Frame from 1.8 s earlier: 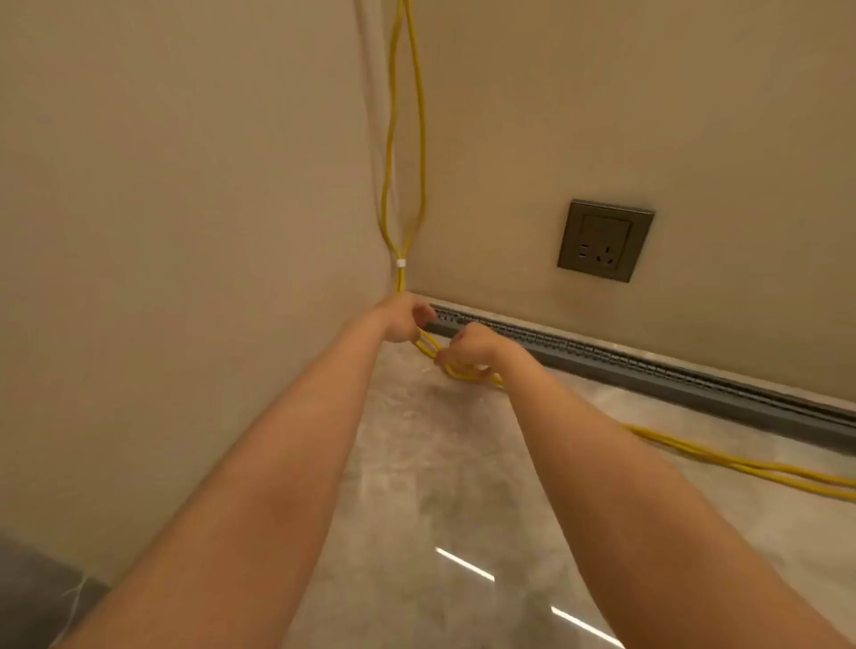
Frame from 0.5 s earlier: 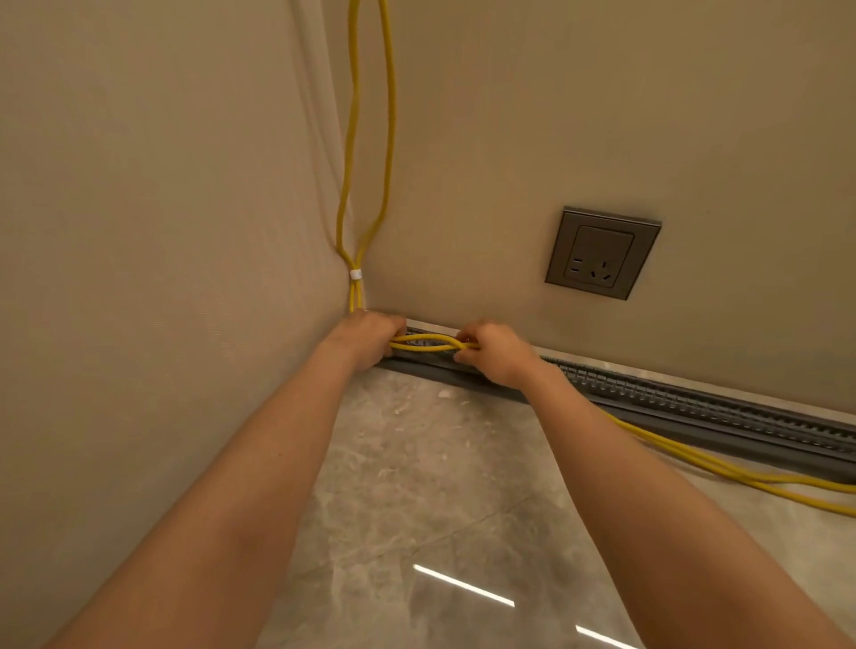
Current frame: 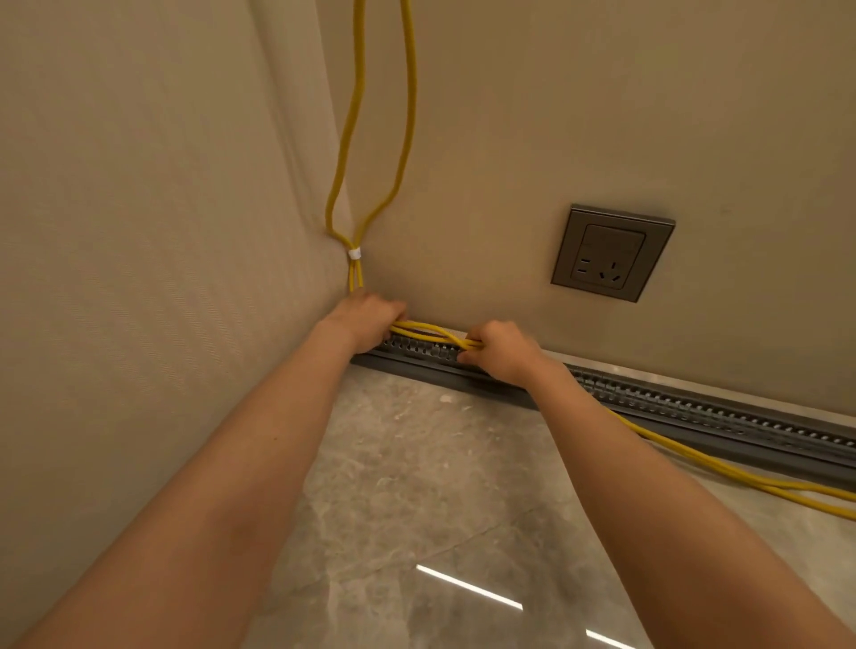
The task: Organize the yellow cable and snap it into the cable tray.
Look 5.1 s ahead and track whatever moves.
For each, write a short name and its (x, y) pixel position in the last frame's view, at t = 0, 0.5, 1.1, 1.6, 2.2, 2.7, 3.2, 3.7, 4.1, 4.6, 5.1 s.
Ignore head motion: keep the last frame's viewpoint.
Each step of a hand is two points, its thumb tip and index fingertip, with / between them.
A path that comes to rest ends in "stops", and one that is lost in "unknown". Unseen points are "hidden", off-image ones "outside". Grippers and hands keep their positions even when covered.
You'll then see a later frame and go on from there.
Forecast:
yellow cable: (431, 333) (424, 335) (429, 348) (461, 355) (484, 359) (501, 363) (513, 366) (453, 359) (553, 378) (564, 381) (612, 391)
left hand: (382, 322)/(392, 314) (378, 323)/(392, 320) (377, 321)/(382, 323) (444, 348)/(450, 343) (452, 351)/(460, 347) (467, 350)/(483, 349) (461, 360)/(480, 352) (515, 380)/(531, 358) (518, 374)/(521, 365) (510, 369)/(515, 366) (582, 387)/(583, 372)
right hand: (459, 353)/(470, 355) (456, 339)/(456, 333) (449, 345)/(447, 335) (457, 364)/(461, 346) (502, 358)/(496, 359) (522, 377)/(507, 356) (554, 374)/(538, 367) (560, 376)/(545, 362) (584, 398)/(578, 370) (610, 379)/(596, 376) (643, 415)/(619, 371)

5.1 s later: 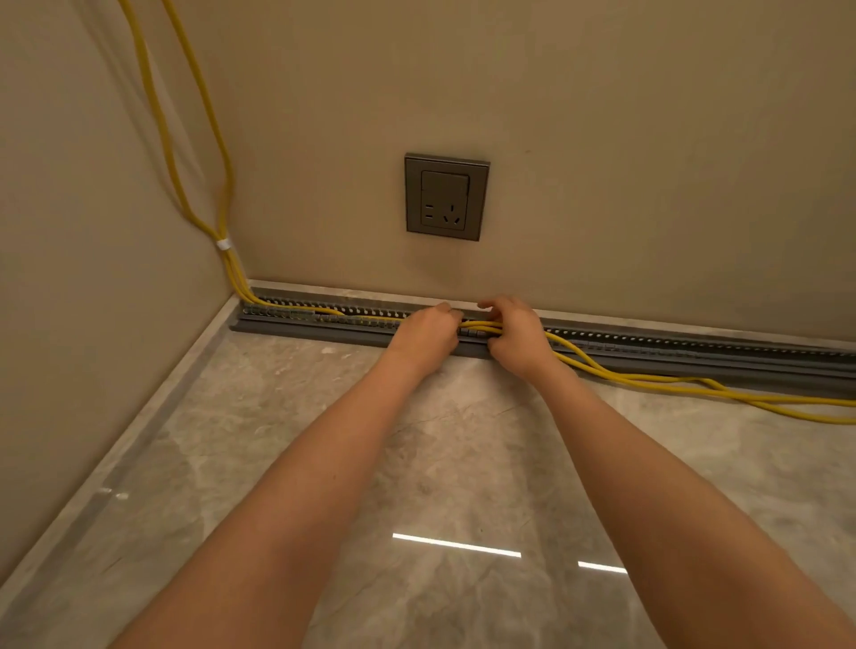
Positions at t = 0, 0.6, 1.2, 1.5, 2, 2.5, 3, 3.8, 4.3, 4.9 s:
yellow cable: (475, 325) (501, 329) (505, 331) (516, 334) (558, 338) (560, 333) (577, 336) (608, 336) (618, 341) (640, 344)
left hand: (448, 324)/(453, 312) (453, 326)/(460, 312) (477, 323)/(458, 317) (463, 324)/(457, 321) (531, 333)/(529, 327) (515, 326)/(520, 326) (547, 330)/(552, 329) (547, 340)/(544, 331) (589, 338)/(577, 335) (602, 336)/(593, 335)
right hand: (500, 341)/(481, 308) (527, 340)/(528, 324) (541, 328)/(549, 313) (569, 344)/(551, 320) (579, 355)/(563, 335) (595, 337)/(587, 331) (599, 335)/(590, 334) (664, 344)/(649, 328) (661, 346)/(634, 334) (656, 356)/(657, 334)

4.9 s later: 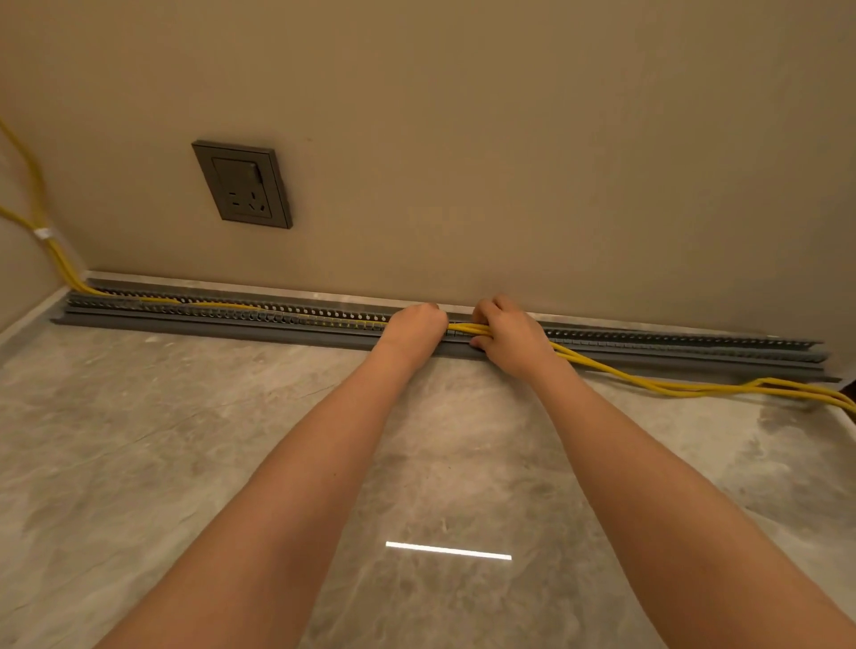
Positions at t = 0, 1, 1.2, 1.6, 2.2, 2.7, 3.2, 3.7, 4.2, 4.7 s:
yellow cable: (463, 328) (479, 329) (482, 330) (438, 327) (553, 333) (578, 336) (602, 339) (601, 335) (596, 341) (644, 344)
left hand: (426, 321)/(426, 321) (423, 321)/(429, 319) (429, 327)/(435, 324) (503, 329)/(499, 326) (511, 333)/(502, 331) (558, 338)/(549, 337) (559, 340)/(557, 333) (557, 342)/(555, 337) (560, 338)/(552, 330) (609, 351)/(599, 345)
right hand: (473, 339)/(478, 319) (510, 328)/(512, 327) (510, 327)/(510, 326) (540, 336)/(514, 316) (590, 332)/(578, 330) (595, 337)/(588, 341) (631, 345)/(624, 342) (629, 335)/(628, 329) (641, 354)/(617, 335) (677, 349)/(659, 320)

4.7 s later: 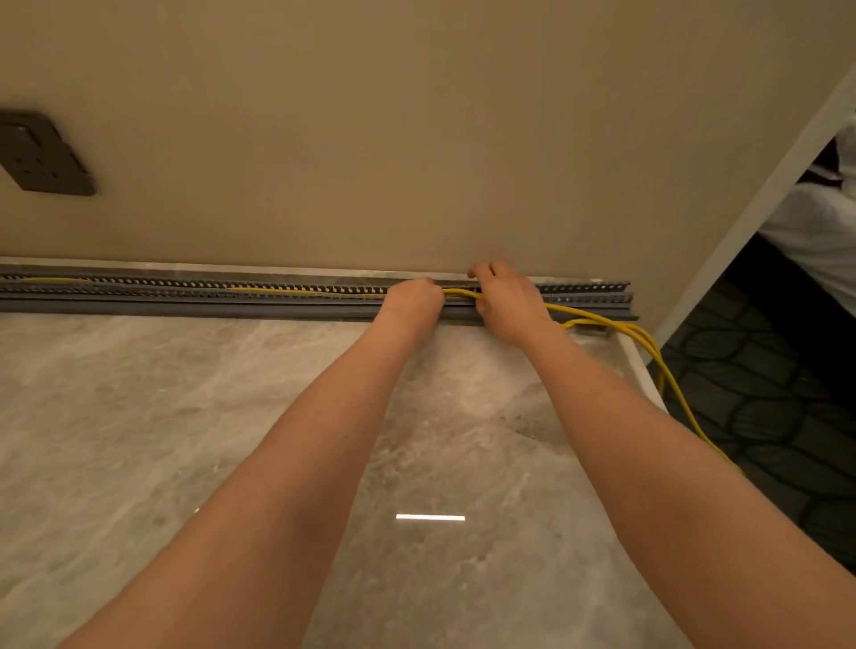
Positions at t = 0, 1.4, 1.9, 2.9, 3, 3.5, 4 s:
yellow cable: (460, 292) (494, 289) (516, 292) (544, 290) (480, 295) (557, 295) (561, 291)
left hand: (425, 300)/(425, 297) (478, 319)/(475, 295) (477, 318)/(480, 288) (522, 310)/(524, 284) (537, 315)/(536, 293) (528, 321)/(525, 299) (530, 320)/(525, 296)
right hand: (487, 294)/(475, 269) (521, 290)/(504, 285) (540, 301)/(542, 296) (556, 292)/(552, 290) (558, 292)/(553, 289) (583, 299)/(583, 283) (598, 286)/(588, 262)

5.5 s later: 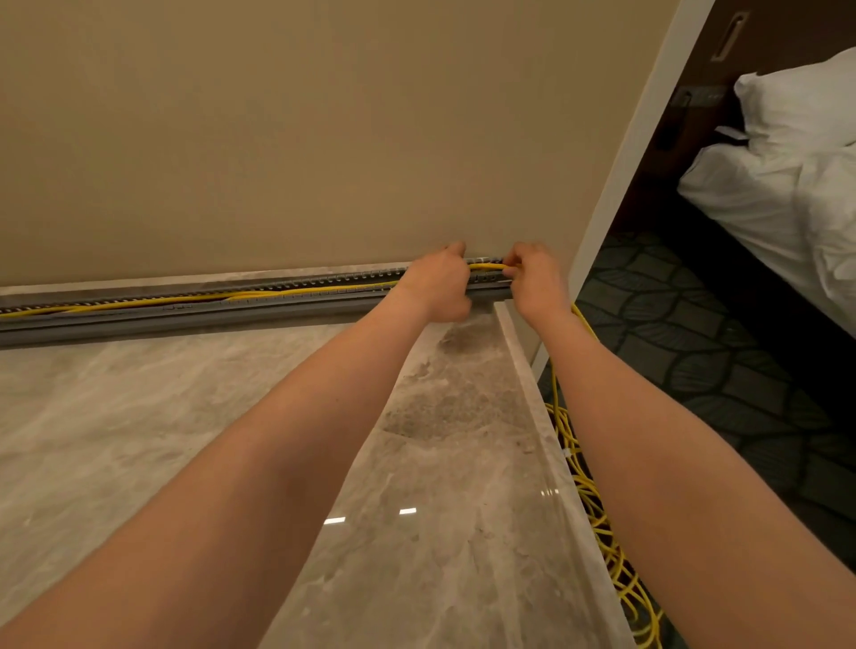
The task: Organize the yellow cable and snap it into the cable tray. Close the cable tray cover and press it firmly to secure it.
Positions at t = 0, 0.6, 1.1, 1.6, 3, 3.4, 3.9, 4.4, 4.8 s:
yellow cable: (486, 266) (410, 280) (330, 287) (578, 457) stops
gray cable tray cover: (261, 316) (261, 316) (261, 316) (261, 316) (217, 307) (206, 309) (179, 317) (215, 314) (248, 312)
gray slotted cable tray: (261, 296) (271, 295) (269, 296) (243, 302) (225, 322) (225, 322) (156, 304) (214, 300) (247, 298)
left hand: (459, 291)/(452, 278) (480, 295)/(489, 261) (480, 301)/(482, 260) (432, 297)/(460, 265) (141, 319)/(165, 285) (149, 314)/(169, 287) (274, 294)/(291, 273) (374, 343)/(402, 314) (427, 293)/(439, 274)
right hand: (522, 269)/(509, 263) (515, 259)/(514, 254) (510, 264)/(505, 259) (494, 281)/(489, 250) (278, 314)/(294, 278) (233, 304)/(222, 285) (322, 306)/(313, 280) (466, 294)/(451, 262) (493, 304)/(501, 268)

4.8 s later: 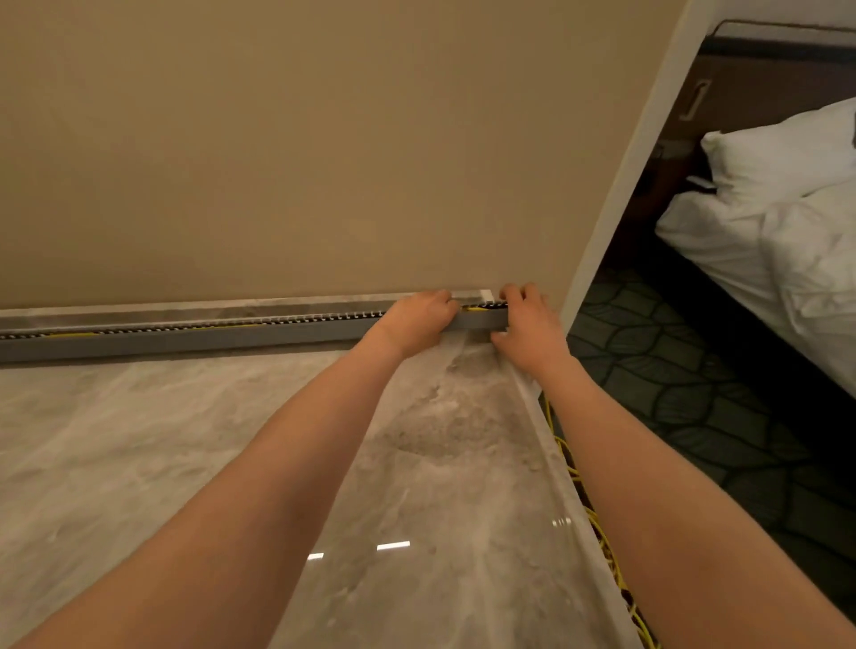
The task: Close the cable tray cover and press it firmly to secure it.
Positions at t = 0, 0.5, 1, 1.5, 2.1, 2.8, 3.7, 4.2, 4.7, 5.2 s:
gray cable tray cover: (267, 336) (276, 327) (285, 322) (299, 319) (298, 321) (301, 317) (302, 317) (304, 320) (298, 320) (286, 317)
gray slotted cable tray: (267, 322) (276, 339) (284, 335) (297, 336) (295, 335) (298, 334) (299, 333) (301, 334) (296, 335) (278, 334)
left hand: (436, 321)/(447, 303) (438, 319)/(446, 301) (475, 314)/(470, 300) (484, 311)/(477, 300) (487, 311)/(484, 299) (481, 313)/(475, 310) (470, 304)/(478, 283) (469, 313)/(474, 288) (471, 315)/(475, 288) (434, 321)/(425, 300)
right hand: (497, 332)/(503, 299) (503, 314)/(504, 295) (496, 322)/(501, 307) (497, 322)/(504, 302) (505, 315)/(503, 305) (505, 320)/(506, 302) (510, 322)/(504, 298) (499, 321)/(502, 300) (500, 319)/(503, 293) (498, 314)/(498, 298)

